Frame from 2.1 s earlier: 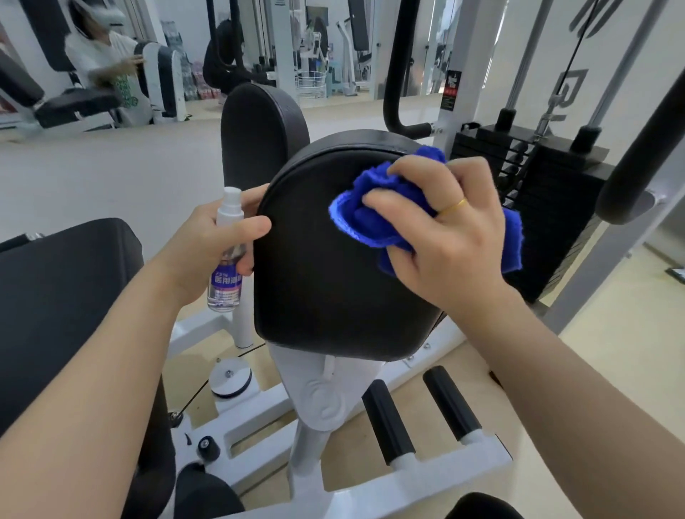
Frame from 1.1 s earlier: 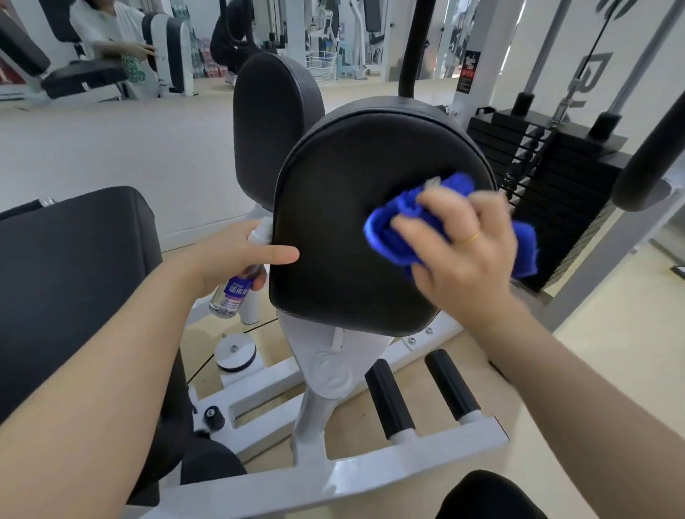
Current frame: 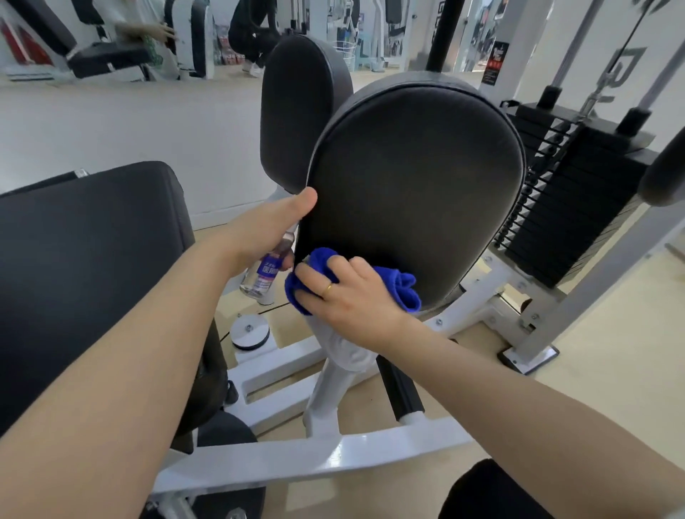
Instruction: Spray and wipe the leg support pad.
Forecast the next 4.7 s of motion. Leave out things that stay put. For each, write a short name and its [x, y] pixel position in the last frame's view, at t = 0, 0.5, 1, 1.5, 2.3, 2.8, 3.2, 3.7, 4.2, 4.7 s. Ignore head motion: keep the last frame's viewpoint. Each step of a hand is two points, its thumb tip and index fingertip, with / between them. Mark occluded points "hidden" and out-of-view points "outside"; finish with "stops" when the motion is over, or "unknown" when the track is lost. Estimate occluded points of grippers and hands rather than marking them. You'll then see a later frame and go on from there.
blue cleaning cloth: [353, 278] [353, 277] [431, 251] [476, 201] [396, 201] [458, 126] [534, 109] [448, 170] [465, 227] [505, 165]
small spray bottle: [270, 263] [261, 266] [273, 256] [280, 253] [283, 229] [374, 95] [445, 96] [429, 153] [452, 157] [451, 156]
black leg support pad: [407, 193] [405, 189] [405, 194] [392, 198] [406, 273] [444, 411] [409, 443] [417, 439] [425, 513] [403, 463]
left hand: [317, 184]/[325, 219] [315, 187]/[318, 218] [318, 183]/[318, 210] [324, 182]/[311, 222] [334, 191]/[321, 213] [432, 75]/[409, 104] [499, 57]/[466, 132] [501, 106]/[413, 168] [528, 105]/[448, 179] [509, 136]/[441, 145]
right hand: [327, 278]/[304, 279] [329, 278]/[313, 279] [414, 247]/[394, 249] [458, 199]/[438, 192] [395, 206]/[365, 212] [449, 100]/[414, 118] [540, 106]/[531, 69] [434, 167]/[432, 173] [458, 226]/[453, 239] [486, 154]/[468, 163]

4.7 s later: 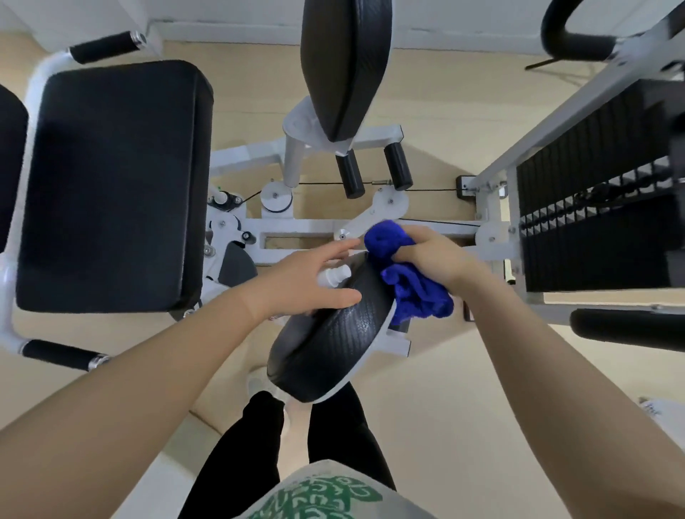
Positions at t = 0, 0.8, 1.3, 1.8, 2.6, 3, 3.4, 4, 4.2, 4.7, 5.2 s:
blue cleaning cloth: [405, 276] [331, 378] [366, 319] [370, 365] [380, 151] [364, 93] [372, 51] [366, 38] [365, 41] [362, 45] [335, 40]
small spray bottle: [329, 278] [325, 299] [327, 260] [342, 286] [312, 156] [307, 86] [303, 26] [307, 79] [283, 84] [273, 55] [248, 5]
black leg support pad: [330, 332] [346, 286] [340, 230] [362, 270] [366, 340] stops
black leg support pad: [345, 56] [345, 56] [345, 56] [345, 56] [345, 56] [347, 24] [319, 8] [319, 8] [321, 8] [321, 9] [329, 7]
left hand: [362, 296]/[361, 240] [344, 319]/[371, 293] [338, 276]/[368, 221] [348, 300]/[399, 268] [334, 123]/[310, 156] [311, 67]/[299, 106] [324, 10]/[301, 33] [324, 70]/[301, 84] [298, 78]/[281, 89] [291, 48]/[273, 68] [271, 8]/outside
right hand: [399, 258]/[384, 256] [303, 393]/[343, 373] [390, 305]/[380, 314] [402, 335]/[395, 343] [377, 97]/[385, 91] [366, 49]/outside [380, 8]/outside [380, 1]/outside [379, 3]/outside [378, 9]/outside [364, 7]/[367, 16]

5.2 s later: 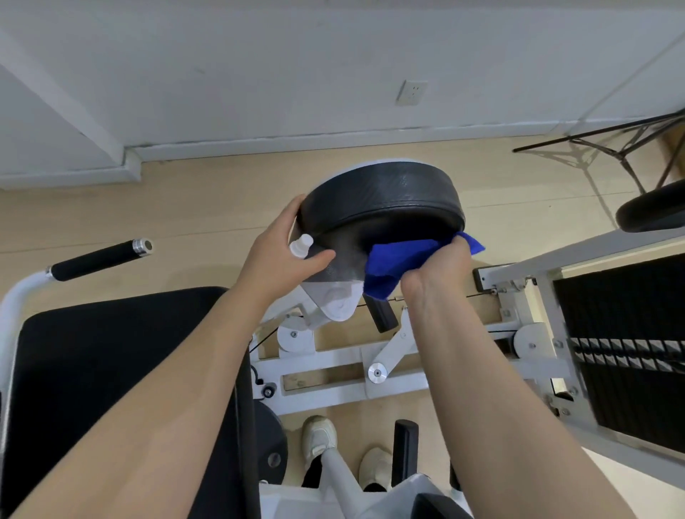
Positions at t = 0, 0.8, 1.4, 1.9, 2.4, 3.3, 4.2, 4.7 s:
blue cleaning cloth: [401, 262] [359, 258] [398, 259] [377, 278] [366, 288] [385, 266] [372, 264] [325, 286]
small spray bottle: [300, 249] [296, 265] [295, 274] [294, 278] [293, 279] [298, 292] [275, 315] [269, 274]
black leg support pad: [380, 214] [374, 214] [365, 215] [366, 218] [362, 214] [364, 219] [357, 220] [371, 209]
left hand: [331, 253]/[309, 192] [322, 261]/[309, 212] [328, 264]/[304, 219] [327, 270]/[308, 221] [327, 271]/[303, 223] [331, 278]/[307, 244] [281, 269]/[266, 243] [289, 253]/[274, 226]
right hand: [440, 236]/[436, 234] [408, 234]/[421, 228] [427, 236]/[422, 228] [397, 261]/[381, 257] [385, 274]/[374, 268] [389, 248]/[401, 229] [365, 257]/[377, 247] [344, 275]/[345, 266]

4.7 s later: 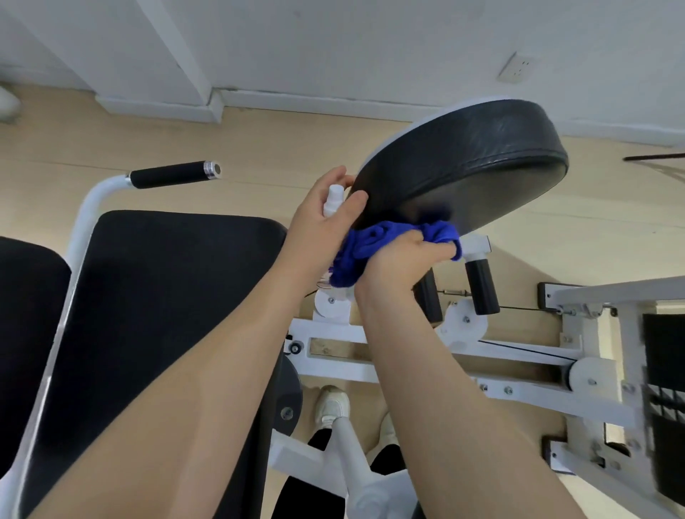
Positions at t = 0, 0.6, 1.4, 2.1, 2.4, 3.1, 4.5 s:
blue cleaning cloth: [385, 241] [354, 265] [400, 257] [446, 249] [454, 230] [493, 207] [373, 279]
small spray bottle: [331, 212] [336, 207] [337, 203] [333, 217] [332, 225] [336, 215] [337, 199]
black leg support pad: [455, 169] [459, 175] [461, 177] [448, 181] [446, 177] [458, 171] [449, 186]
left hand: [359, 191]/[347, 162] [371, 197]/[352, 159] [369, 197]/[350, 162] [360, 199]/[349, 167] [348, 190]/[343, 168] [353, 177]/[348, 164] [351, 177]/[352, 166]
right hand: [410, 233]/[412, 224] [368, 254]/[362, 247] [331, 260]/[325, 249] [458, 243]/[470, 228] [473, 225]/[499, 191] [465, 203]/[469, 180] [388, 263]/[398, 253]

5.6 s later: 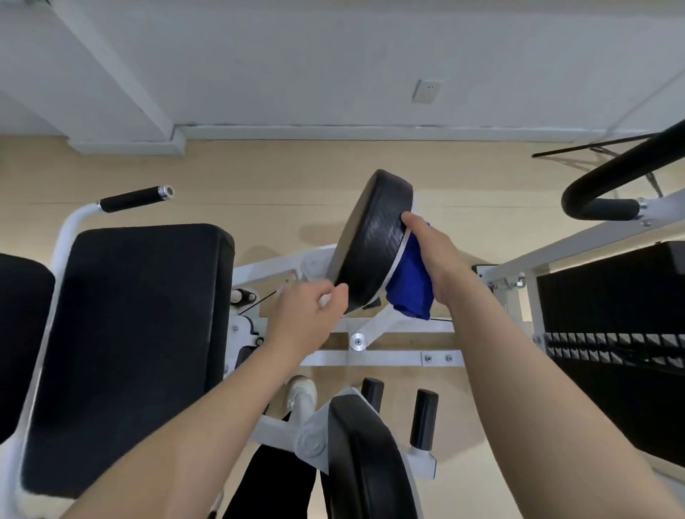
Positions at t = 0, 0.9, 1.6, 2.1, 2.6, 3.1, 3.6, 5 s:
blue cleaning cloth: [411, 278] [420, 270] [422, 203] [399, 251] [391, 266] [389, 268] [384, 278] [407, 234]
small spray bottle: [324, 301] [354, 329] [326, 253] [341, 210] [348, 215] [356, 267] [356, 267] [352, 221]
black leg support pad: [370, 238] [374, 233] [370, 212] [358, 188] [361, 192] [359, 194] [361, 193] [364, 192]
left hand: [344, 285]/[319, 316] [367, 316]/[348, 343] [346, 249]/[345, 201] [370, 219]/[377, 170] [370, 219]/[380, 165] [379, 267]/[337, 214] [378, 266]/[343, 216] [389, 212]/[348, 173]
right hand: [395, 212]/[390, 236] [403, 204]/[397, 228] [403, 193]/[404, 180] [420, 234]/[407, 226] [418, 241]/[410, 241] [418, 247]/[410, 256] [406, 256]/[399, 260] [414, 205]/[407, 204]

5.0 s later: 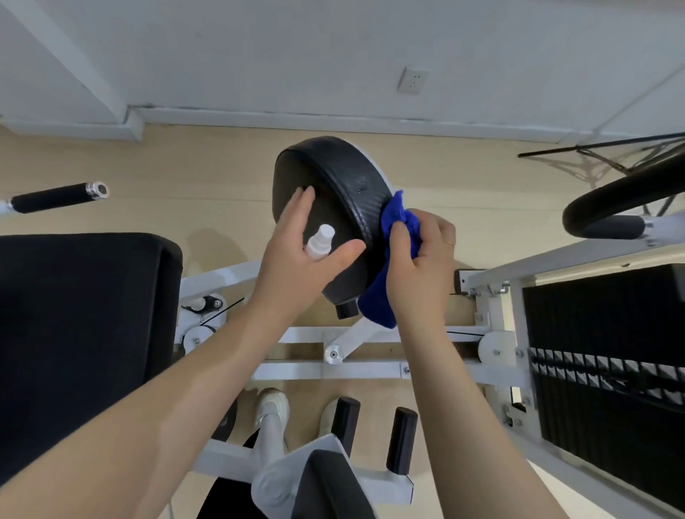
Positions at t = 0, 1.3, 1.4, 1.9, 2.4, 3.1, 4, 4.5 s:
blue cleaning cloth: [387, 262] [355, 275] [358, 272] [356, 279] [367, 250] [363, 245] [401, 196] [353, 125]
small spray bottle: [318, 246] [303, 249] [302, 252] [306, 230] [298, 235] [286, 241] [285, 180] [191, 207]
black leg support pad: [334, 209] [331, 211] [327, 208] [335, 212] [336, 252] [333, 241] [349, 230] [268, 192]
left hand: [363, 239]/[314, 182] [334, 248]/[318, 195] [333, 249]/[314, 195] [333, 213]/[328, 200] [327, 194]/[337, 206] [312, 177]/[319, 203] [321, 133]/[332, 153] [219, 164]/[224, 188]
right hand: [397, 226]/[388, 224] [364, 207]/[373, 217] [355, 212]/[364, 216] [354, 201]/[361, 205] [379, 170]/[384, 174] [357, 167]/[355, 170] [366, 155]/[353, 160] [257, 119]/[276, 138]

